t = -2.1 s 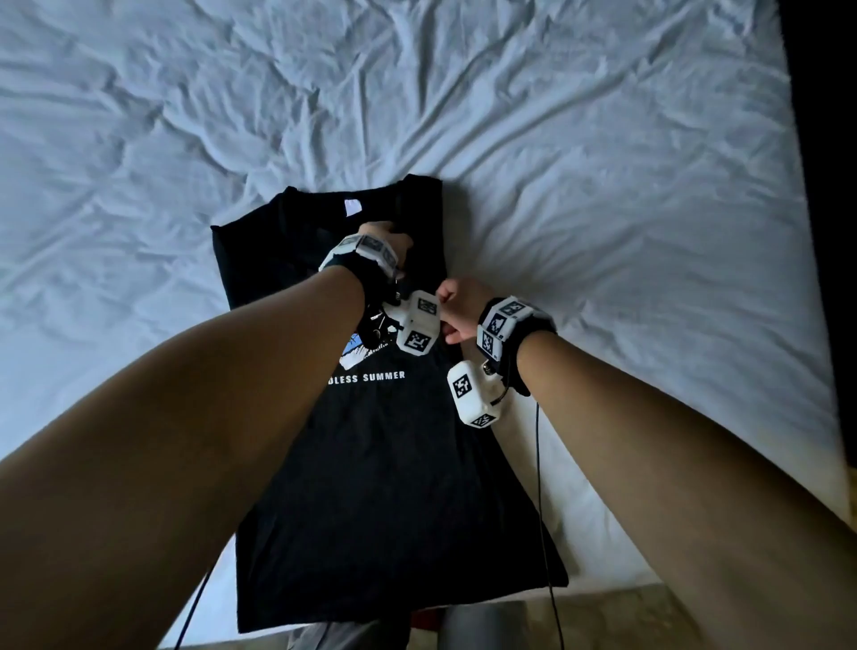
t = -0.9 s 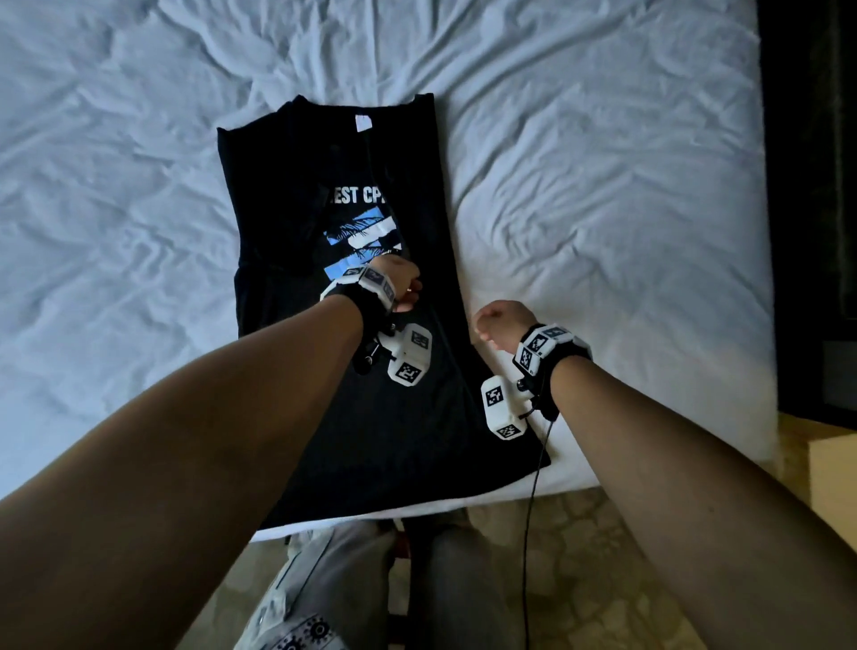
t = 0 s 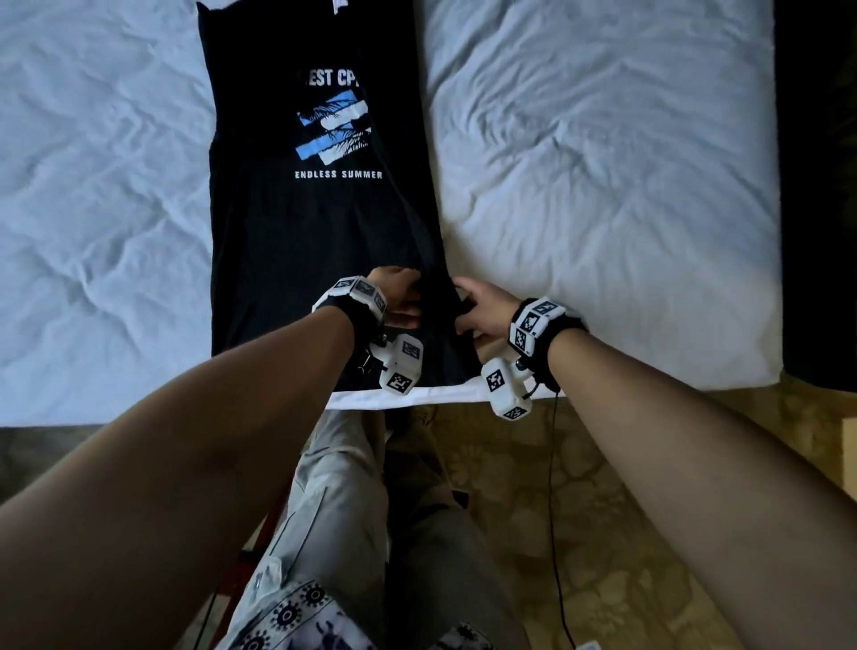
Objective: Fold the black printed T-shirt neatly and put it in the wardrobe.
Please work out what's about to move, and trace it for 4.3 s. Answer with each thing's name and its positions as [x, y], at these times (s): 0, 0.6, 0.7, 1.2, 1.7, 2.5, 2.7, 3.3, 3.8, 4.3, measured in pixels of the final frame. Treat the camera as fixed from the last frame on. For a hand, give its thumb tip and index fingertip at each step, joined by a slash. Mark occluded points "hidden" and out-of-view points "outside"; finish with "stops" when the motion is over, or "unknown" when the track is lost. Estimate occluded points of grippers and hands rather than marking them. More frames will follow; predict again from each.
left hand: [420, 273]/[425, 284] [380, 296]/[383, 309] [380, 302]/[377, 313] [379, 344]/[373, 344] [368, 374]/[360, 378] [325, 275]/[327, 281] [291, 227]/[293, 230] [212, 94]/[206, 106] [216, 54]/[214, 63] [241, 33]/[231, 17]
right hand: [458, 329]/[440, 288] [375, 356]/[371, 312] [379, 349]/[373, 320] [419, 347]/[432, 348] [428, 373]/[431, 352] [410, 265]/[419, 281] [381, 220]/[377, 227] [302, 109]/[303, 107] [275, 96]/[277, 74] [224, 55]/[250, 34]

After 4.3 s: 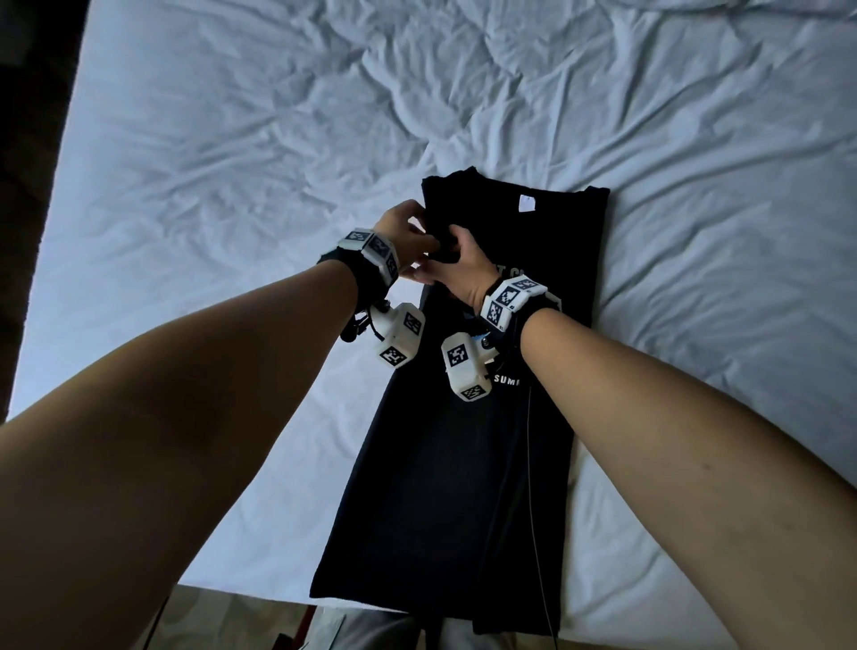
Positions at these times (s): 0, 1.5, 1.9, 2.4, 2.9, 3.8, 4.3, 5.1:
black printed T-shirt: [475, 399] [500, 395] [500, 395] [506, 407] [506, 415] [504, 397] [503, 393] [501, 384]
left hand: [437, 247]/[431, 231] [432, 353]/[434, 358] [398, 451]/[398, 448] [393, 529]/[384, 511] [455, 586]/[458, 575] [396, 599]/[398, 595] [427, 593]/[413, 583] [423, 616]/[402, 580]
right hand: [414, 266]/[436, 234] [497, 366]/[491, 365] [484, 445]/[472, 437] [478, 512]/[465, 506] [452, 536]/[443, 536] [465, 603]/[477, 600] [530, 603]/[541, 599] [512, 619]/[543, 609]

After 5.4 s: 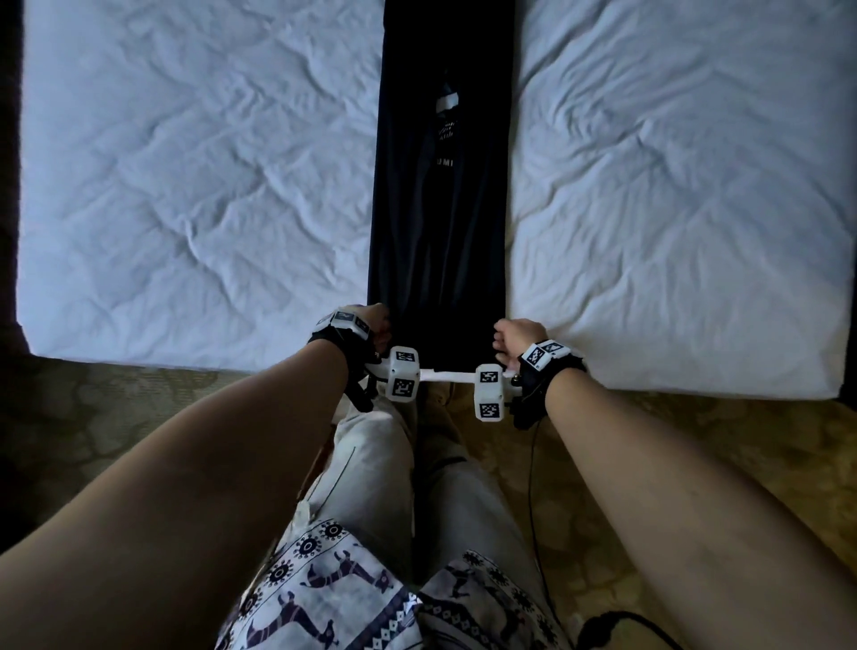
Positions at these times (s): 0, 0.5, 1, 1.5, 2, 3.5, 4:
left hand: [384, 313]/[382, 317] [410, 173]/[409, 170] [420, 41]/[426, 43] [442, 2]/[446, 4] outside [394, 282]/[369, 273] [396, 336]/[378, 341]
right hand: [494, 324]/[493, 335] [491, 184]/[490, 184] [482, 58]/[477, 53] outside outside [506, 303]/[504, 302] [484, 340]/[492, 333]

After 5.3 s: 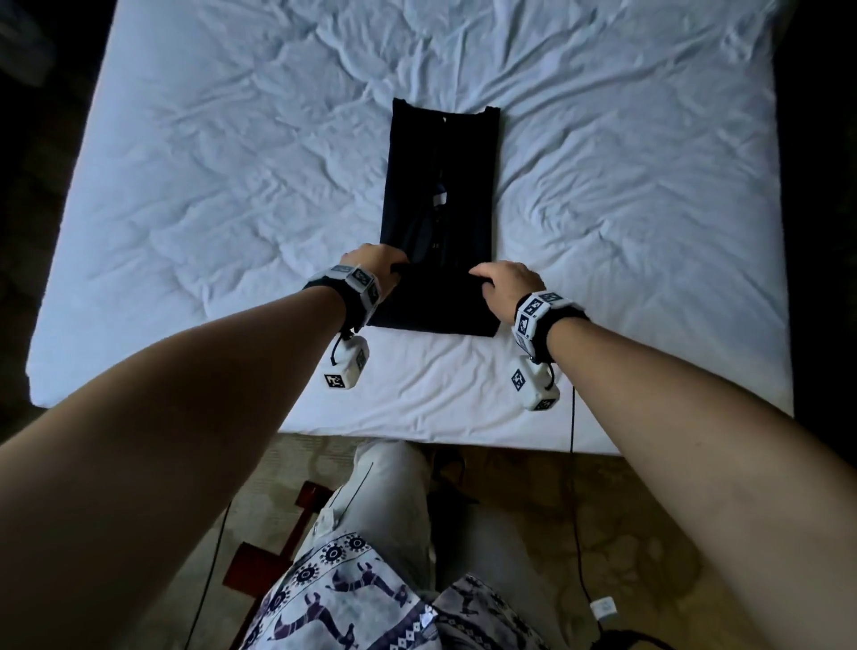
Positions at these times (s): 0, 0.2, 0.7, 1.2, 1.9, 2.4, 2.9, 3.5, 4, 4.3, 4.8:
black printed T-shirt: [439, 235] [440, 224] [440, 211] [440, 215] [439, 215] [437, 214] [433, 275] [432, 280] [433, 237] stops
left hand: [400, 270]/[408, 267] [398, 238]/[413, 237] [405, 205]/[412, 200] [386, 263]/[379, 274] [381, 299]/[374, 306] [377, 302]/[374, 314] [364, 368]/[355, 371] [359, 322]/[368, 322] [364, 212]/[370, 206] [376, 169]/[376, 167] [392, 191]/[370, 214]
right hand: [491, 279]/[469, 269] [491, 247]/[467, 240] [486, 213]/[464, 205] [490, 269]/[491, 270] [484, 309]/[485, 310] [479, 310]/[481, 314] [487, 379]/[489, 382] [499, 349]/[491, 335] [501, 230]/[498, 220] [497, 184]/[496, 187] [488, 211]/[489, 222]

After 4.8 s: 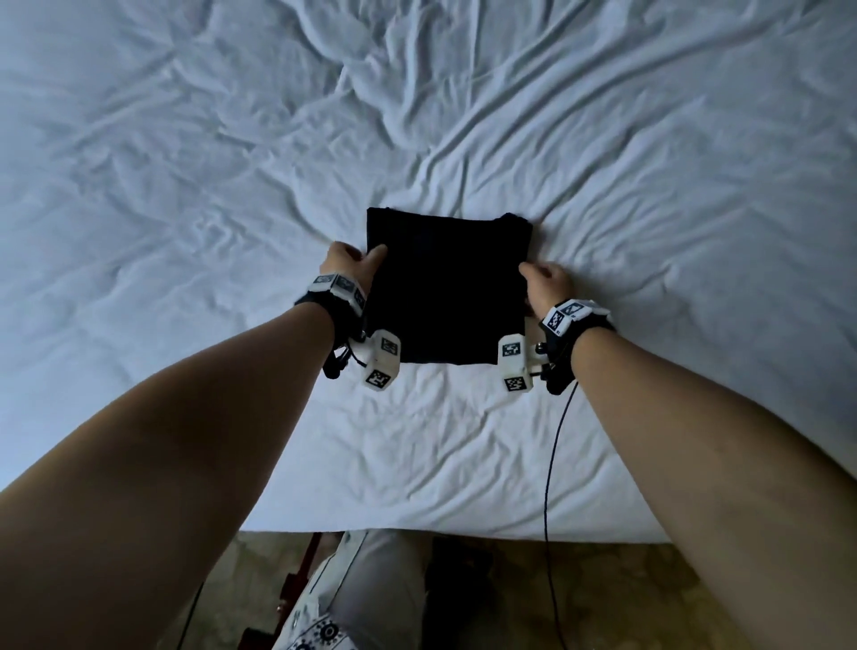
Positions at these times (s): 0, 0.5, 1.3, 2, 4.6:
black printed T-shirt: [446, 287] [450, 290] [559, 269] hidden hidden
left hand: [386, 244]/[359, 267] [392, 263]/[387, 269] [492, 233]/[486, 160] unknown
right hand: [516, 265]/[516, 275] [505, 284]/[507, 283] [701, 304]/[709, 235] unknown

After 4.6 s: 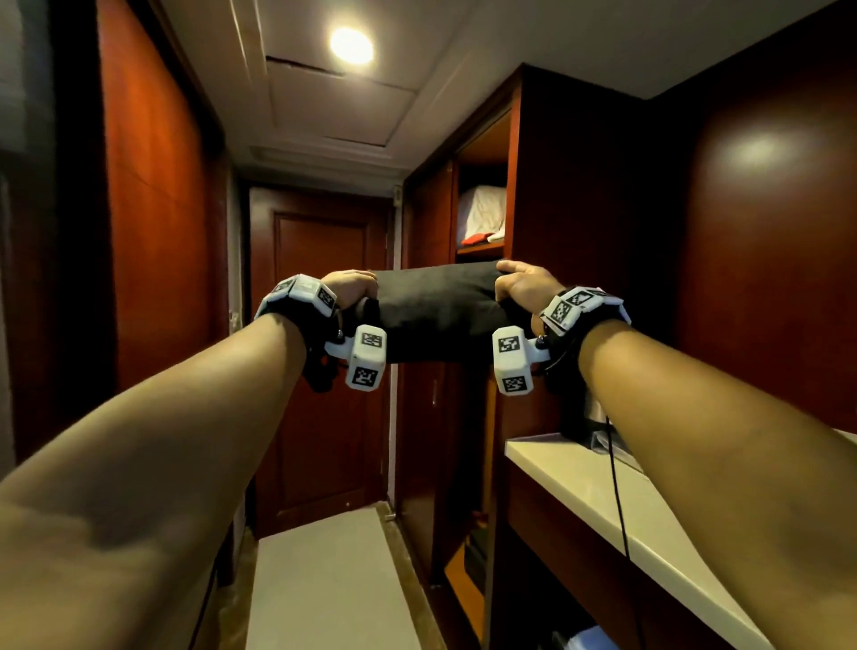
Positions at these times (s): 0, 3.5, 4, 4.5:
black printed T-shirt: [437, 312] hidden [511, 224] [503, 228]

